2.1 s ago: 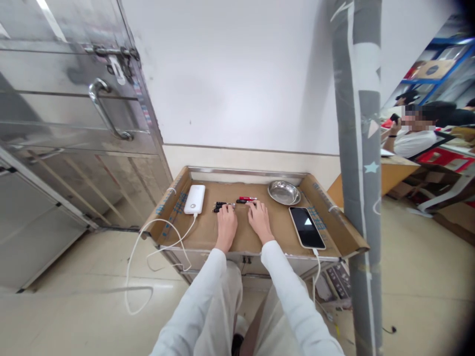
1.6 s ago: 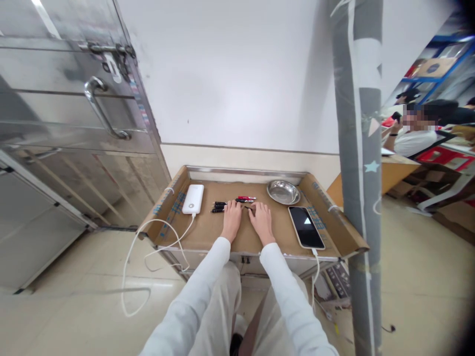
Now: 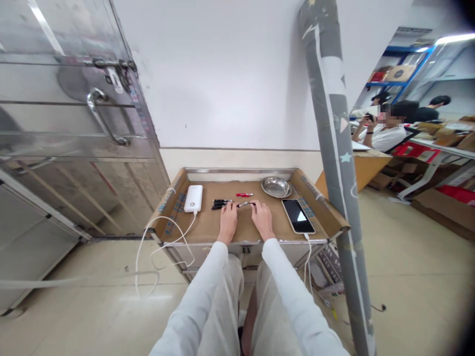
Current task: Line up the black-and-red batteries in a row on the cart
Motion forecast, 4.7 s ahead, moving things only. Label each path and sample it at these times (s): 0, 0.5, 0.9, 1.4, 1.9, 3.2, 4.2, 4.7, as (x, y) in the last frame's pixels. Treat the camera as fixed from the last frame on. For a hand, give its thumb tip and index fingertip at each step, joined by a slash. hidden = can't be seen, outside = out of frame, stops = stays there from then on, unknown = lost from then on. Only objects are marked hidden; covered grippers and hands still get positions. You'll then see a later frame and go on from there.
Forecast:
red pen: (244, 195) (244, 195) (244, 195) (244, 196) (243, 198) (244, 198) (236, 204) (224, 208)
black pen: (243, 204) (243, 204) (236, 205) (223, 207) stops
left hand: (235, 210)/(238, 204) (234, 212)/(241, 206) (235, 210)/(236, 205) (223, 212)/(225, 208) (235, 206)/(235, 203) (242, 206)/(245, 205) (236, 208)/(237, 206) (227, 212)/(227, 208)
right hand: (254, 206)/(251, 204) (255, 206)/(252, 205) (250, 212)/(246, 195) (245, 203)/(240, 196) (250, 202)/(246, 196) (249, 206)/(247, 207) (248, 211)/(244, 199) (250, 212)/(248, 204)

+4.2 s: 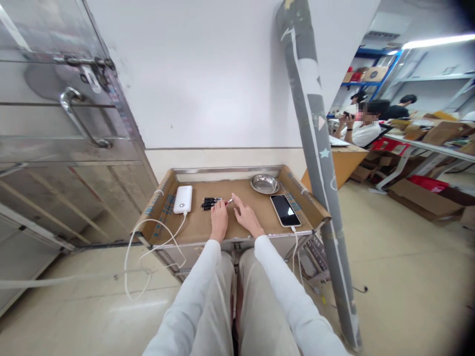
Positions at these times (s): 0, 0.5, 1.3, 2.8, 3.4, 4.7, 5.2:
red pen: (226, 203) (214, 207) (210, 209) (236, 197) stops
black pen: (209, 209) (209, 209) (209, 209) (209, 209) (209, 209) (216, 213) (233, 201)
left hand: (226, 206)/(227, 204) (217, 210)/(218, 207) (210, 214)/(209, 208) (230, 205)/(234, 202) (232, 201)/(233, 198) (211, 215)/(212, 212) (236, 202)/(236, 198)
right hand: (238, 209)/(233, 196) (240, 209)/(238, 201) (243, 218)/(241, 209) (238, 210)/(233, 206) (241, 200)/(237, 200) (236, 202)/(233, 202) (239, 202)/(237, 203)

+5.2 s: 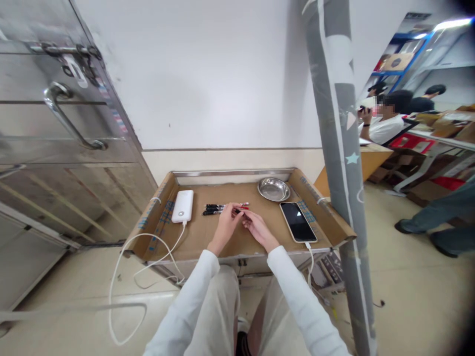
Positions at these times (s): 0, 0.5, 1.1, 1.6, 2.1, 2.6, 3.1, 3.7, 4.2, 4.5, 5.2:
black pen: (212, 213) (212, 213) (212, 213) (212, 213) (216, 215) (239, 217) (240, 221) (241, 219) (239, 215) stops
black pen: (215, 209) (215, 209) (215, 209) (215, 209) (215, 209) (215, 209) (215, 209) (215, 209) (215, 209) (217, 210) (242, 212)
left hand: (241, 213)/(242, 208) (231, 208)/(230, 207) (235, 218)/(239, 214) (234, 212)/(237, 212) (211, 219)/(210, 216) (240, 218)/(237, 211) (233, 216)/(232, 215) (238, 224)/(241, 220) (234, 215)/(235, 214) (219, 213)/(218, 208) (246, 216)/(243, 207)
right hand: (245, 212)/(242, 213) (252, 214)/(250, 209) (243, 217)/(239, 215) (248, 214)/(243, 212) (246, 218)/(241, 218) (245, 214)/(239, 215) (252, 216)/(249, 213) (247, 223)/(243, 219) (248, 219)/(244, 217) (248, 216)/(244, 215) (250, 212)/(244, 214)

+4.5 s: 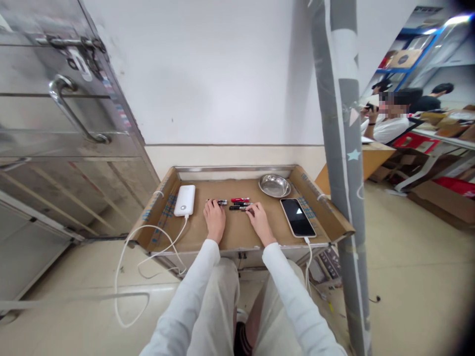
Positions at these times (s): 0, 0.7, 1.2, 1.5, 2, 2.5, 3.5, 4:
black pen: (218, 204) (243, 206) (237, 208) (240, 211) (243, 215) (239, 212) stops
black pen: (218, 201) (218, 201) (218, 201) (218, 201) (218, 201) (218, 201) (236, 205) (240, 213)
left hand: (220, 207)/(220, 203) (246, 210)/(244, 201) (227, 208)/(226, 205) (236, 217)/(238, 216) (238, 218)/(239, 217) (230, 209)/(230, 209) (233, 203)/(231, 197) (237, 214)/(239, 215)

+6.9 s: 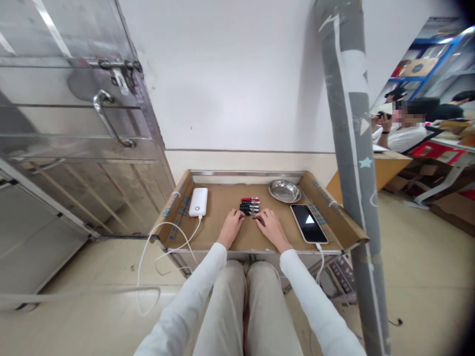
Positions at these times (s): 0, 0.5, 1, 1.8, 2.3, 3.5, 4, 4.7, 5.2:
black pen: (249, 210) (249, 210) (249, 210) (249, 210) (249, 210) (251, 208) (249, 213) (230, 207) (230, 206)
black pen: (249, 215) (251, 213) (250, 208) (247, 208) (234, 200) (230, 203) stops
left hand: (242, 218)/(244, 217) (245, 210)/(245, 209) (248, 211)/(251, 207) (250, 210)/(249, 208) (238, 203)/(237, 202) (249, 214)/(250, 214) (252, 215)/(254, 212) (239, 207)/(239, 204) (232, 208)/(233, 204)
right hand: (258, 220)/(256, 218) (259, 206)/(256, 205) (254, 211)/(250, 209) (260, 209)/(257, 207) (256, 212)/(251, 203) (254, 213)/(251, 214) (263, 209)/(259, 206) (257, 213)/(255, 198) (261, 212)/(254, 208)

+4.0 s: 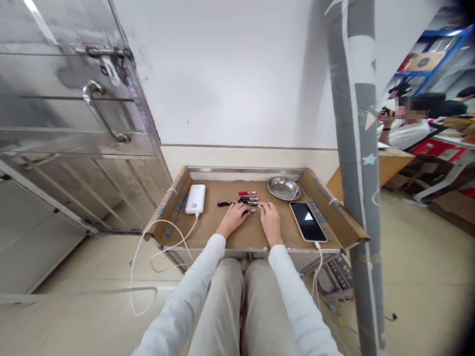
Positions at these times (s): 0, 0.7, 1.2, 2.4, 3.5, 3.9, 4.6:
black pen: (249, 203) (249, 203) (248, 202) (248, 202) (248, 206) (240, 204) (226, 205)
black pen: (246, 211) (227, 205) stops
left hand: (250, 213)/(252, 210) (237, 204)/(237, 202) (230, 206)/(231, 201) (246, 211)/(245, 210) (245, 210)/(245, 206) (239, 207)/(238, 204) (231, 207)/(234, 203)
right hand: (261, 207)/(257, 204) (255, 211)/(253, 195) (259, 210)/(253, 205) (253, 209)/(250, 209) (260, 206)/(257, 204) (254, 210)/(252, 196) (255, 205)/(250, 201)

